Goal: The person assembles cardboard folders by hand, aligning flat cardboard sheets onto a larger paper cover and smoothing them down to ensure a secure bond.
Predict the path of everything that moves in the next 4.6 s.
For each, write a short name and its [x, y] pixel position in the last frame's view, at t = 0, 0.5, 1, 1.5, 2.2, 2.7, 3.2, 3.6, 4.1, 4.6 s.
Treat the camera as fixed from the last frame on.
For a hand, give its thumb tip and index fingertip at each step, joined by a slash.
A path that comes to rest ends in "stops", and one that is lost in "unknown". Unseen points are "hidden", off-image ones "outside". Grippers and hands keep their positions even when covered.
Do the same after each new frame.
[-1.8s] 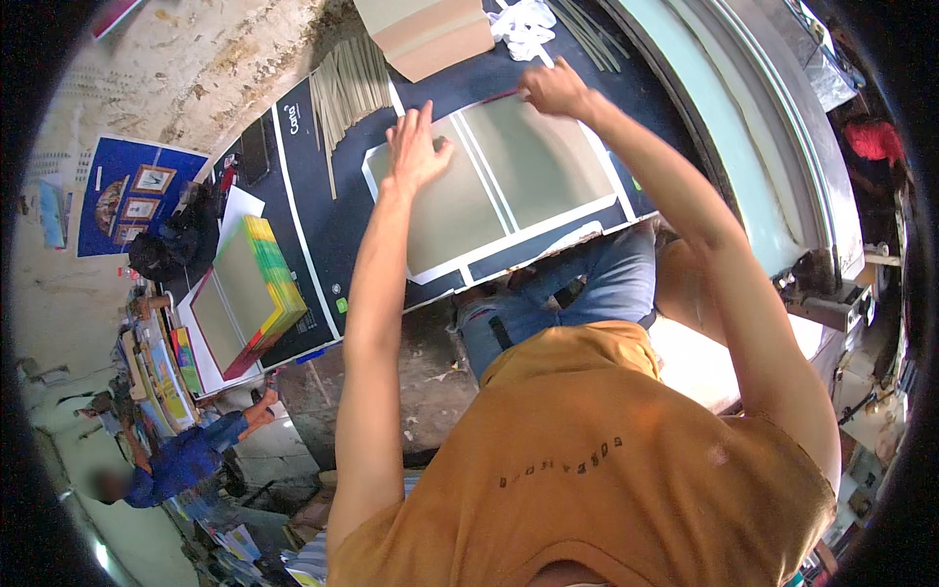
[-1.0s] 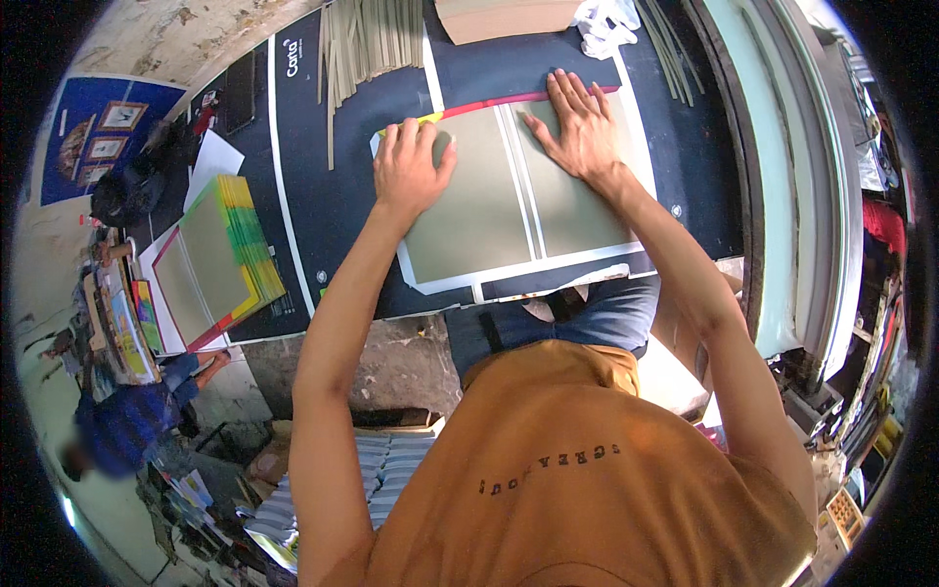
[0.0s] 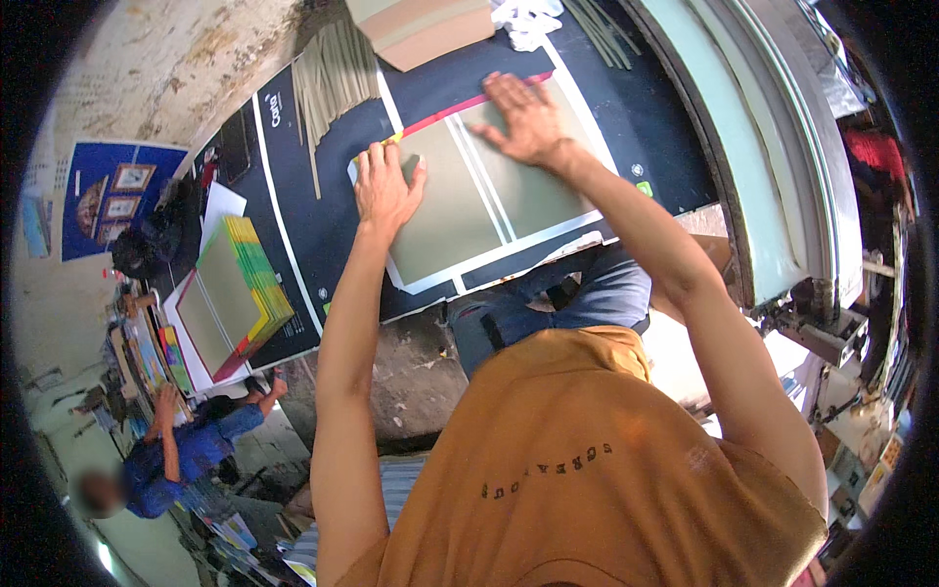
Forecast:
left hand: [424, 164]/[393, 147] [463, 137]/[450, 101] [454, 138]/[448, 103] [416, 159]/[373, 134] [511, 272]/[486, 222] [493, 244]/[474, 215] [502, 243]/[502, 212] [554, 207]/[545, 177] [545, 184]/[537, 181] [492, 241]/[467, 199]
right hand: [477, 125]/[491, 77] [502, 114]/[528, 63] [454, 137]/[457, 103] [517, 108]/[530, 68] [551, 260]/[536, 201] [525, 230]/[525, 188] [593, 211]/[590, 189] [569, 220]/[560, 185] [554, 176]/[547, 139] [505, 204]/[520, 155]

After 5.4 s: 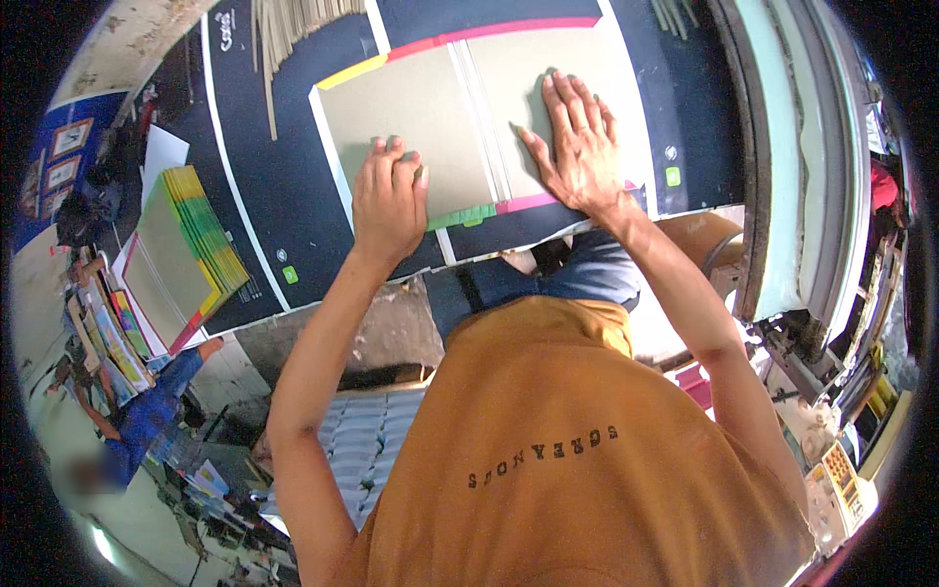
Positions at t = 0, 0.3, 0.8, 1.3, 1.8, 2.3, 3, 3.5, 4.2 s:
colorful folder cover lined with cardboard: [478, 125] [477, 121] [475, 118] [477, 109] [503, 167] [497, 178] [503, 164] [504, 162] [511, 176]
left hand: [422, 179]/[413, 158] [508, 159]/[486, 111] [426, 170]/[401, 126] [430, 154]/[405, 130] [401, 217]/[331, 218] [410, 180]/[342, 193] [342, 189]/[341, 191] [335, 184]/[333, 186] [339, 212]/[356, 182]
right hand: [524, 132]/[549, 78] [533, 106]/[542, 72] [556, 133]/[580, 77] [523, 56]/[554, 17] [544, 118]/[580, 50] [402, 83]/[428, 9] [431, 50]/[423, 25] [415, 56]/[414, 20] [431, 70]/[433, 23]

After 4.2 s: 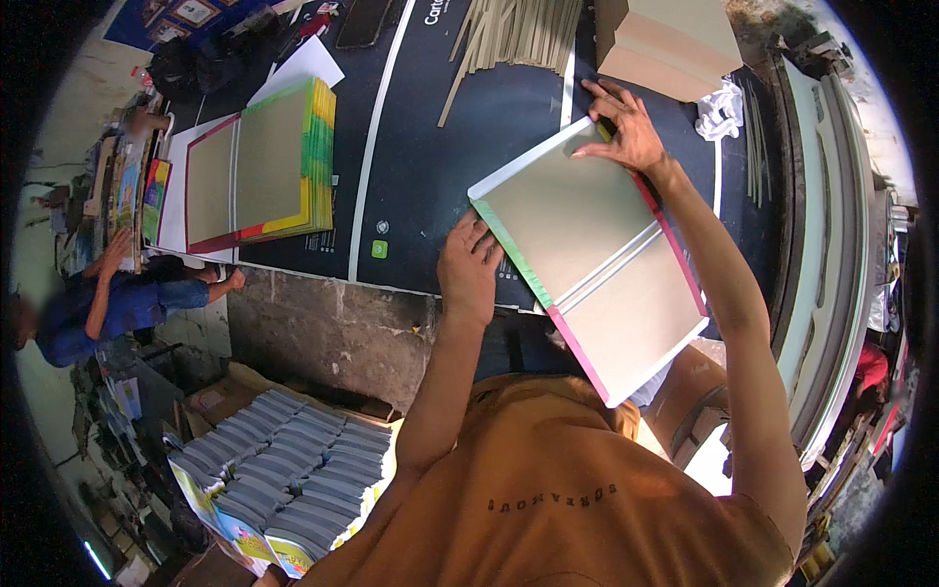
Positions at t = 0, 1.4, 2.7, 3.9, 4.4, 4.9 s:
colorful folder cover lined with cardboard: [606, 267] [597, 268] [594, 275] [579, 260] [579, 271] [575, 273]
left hand: [459, 224]/[479, 208] [567, 190]/[530, 159] [575, 182]/[551, 142] [518, 218]/[481, 218] [559, 184]/[521, 135] [542, 167]/[528, 137]
right hand: [580, 154]/[597, 120] [573, 175]/[565, 142] [574, 169]/[577, 126] [563, 253]/[605, 208] [623, 207]/[679, 192] [631, 212]/[677, 186]

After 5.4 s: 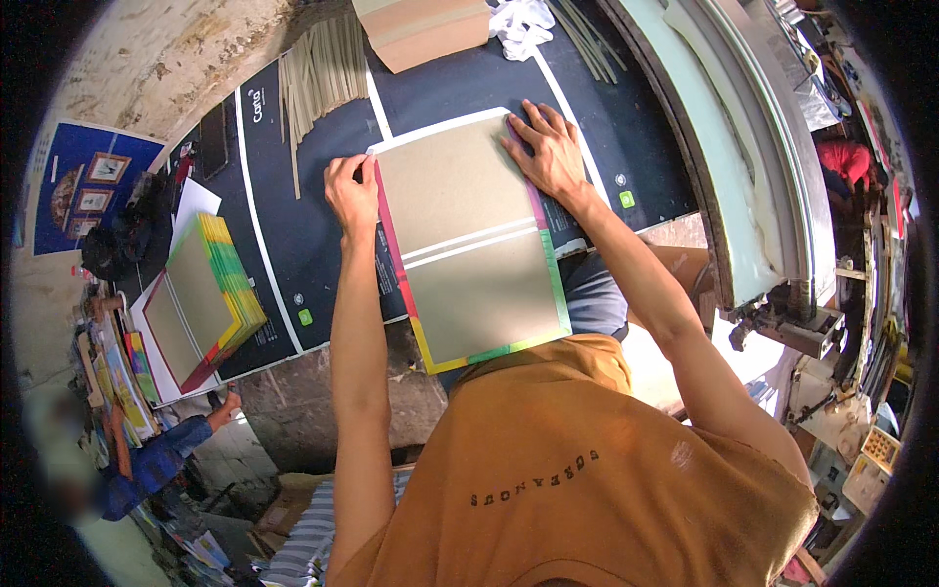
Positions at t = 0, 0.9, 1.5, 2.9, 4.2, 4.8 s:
colorful folder cover lined with cardboard: [471, 241] [482, 259] [491, 257] [497, 259] [492, 263] [492, 228]
left hand: [369, 156]/[364, 157] [341, 180]/[363, 181] [388, 165]/[389, 175] [441, 200]/[420, 172] [417, 127]/[396, 110] [397, 146]/[394, 119]
right hand: [505, 144]/[513, 118] [474, 144]/[507, 120] [479, 146]/[514, 113] [477, 163]/[485, 121] [525, 171]/[537, 152] [623, 253]/[615, 228]

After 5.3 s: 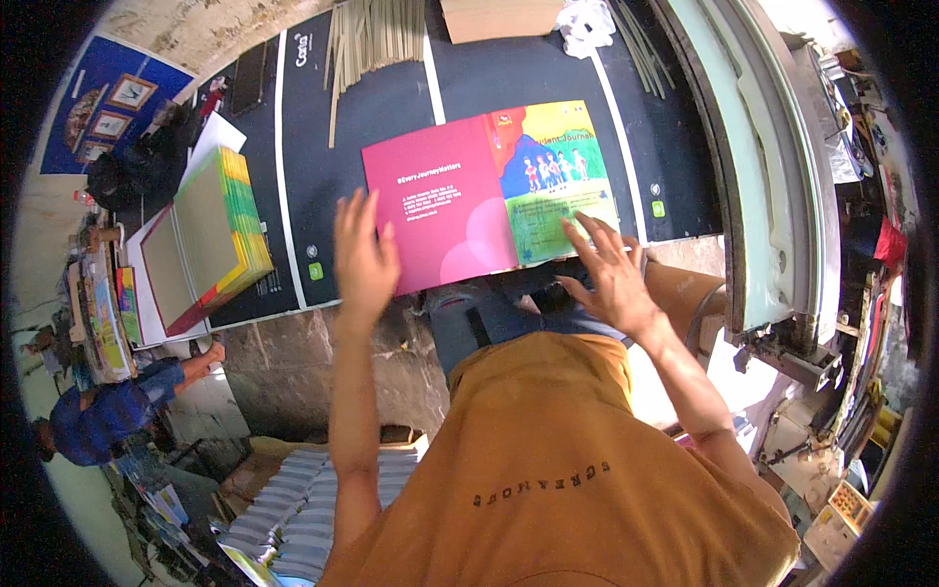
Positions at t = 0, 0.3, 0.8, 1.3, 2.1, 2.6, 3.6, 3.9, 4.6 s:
colorful folder cover lined with cardboard: [497, 191] [499, 197] [501, 193] [500, 200] [496, 197] [494, 198] [204, 252] [200, 255] [207, 227]
left hand: [390, 230]/[377, 190] [448, 209]/[420, 180] [448, 207]/[422, 177] [441, 206]/[415, 175] [370, 215]/[367, 192] [381, 242]/[377, 243] [177, 320]/[172, 315] [183, 341]/[174, 322] [151, 333]/[148, 338]
right hand: [567, 279]/[566, 219] [478, 264]/[495, 214] [450, 146]/[475, 109] [483, 305]/[504, 253] [595, 251]/[607, 229] [596, 186]/[607, 197] [259, 253]/[284, 226] [266, 283]/[281, 257] [411, 302]/[442, 301]

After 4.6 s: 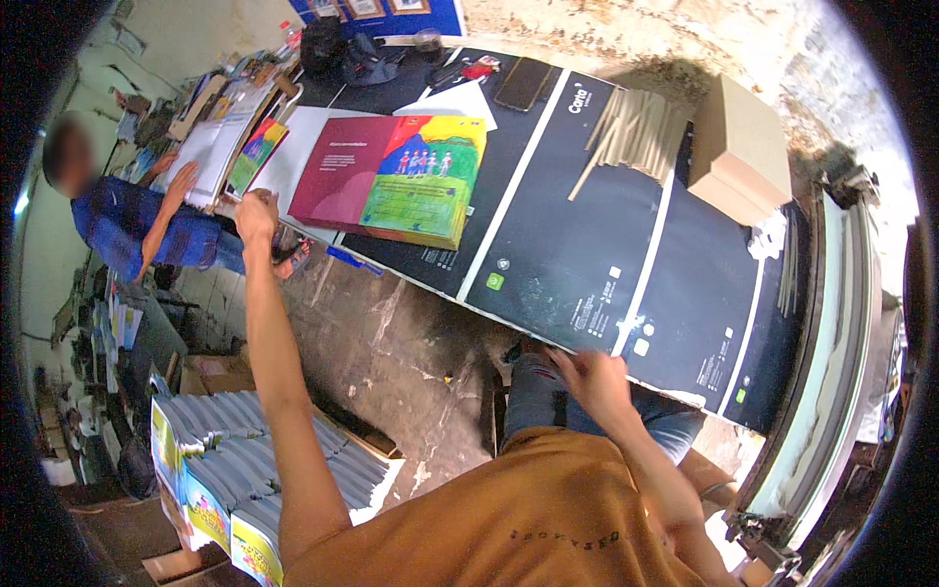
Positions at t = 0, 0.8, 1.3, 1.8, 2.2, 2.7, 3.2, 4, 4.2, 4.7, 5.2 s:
colorful printed paper cover sheet: hidden hidden [699, 557] [701, 564] [704, 564] [701, 559] [701, 560] [844, 435] [840, 428] [847, 423] [848, 421]
left hand: [273, 194]/[264, 195] [631, 308]/[618, 317] [599, 298]/[602, 292] [612, 286]/[608, 287] [545, 221]/[552, 215] [445, 208]/[456, 194] [468, 197]/[479, 183] [571, 227]/[573, 214] [603, 222]/[607, 211] [834, 373]/[826, 364] [837, 380]/[829, 381]
right hand: [557, 357]/[574, 370] [687, 531]/[691, 542] [680, 540]/[676, 545] [670, 533]/[680, 549] [687, 542]/[701, 549] [677, 526]/[683, 535] [682, 531]/[685, 534] [856, 411]/[855, 405] [852, 396]/[863, 395] [844, 400]/[857, 377] [874, 396]/[860, 375]

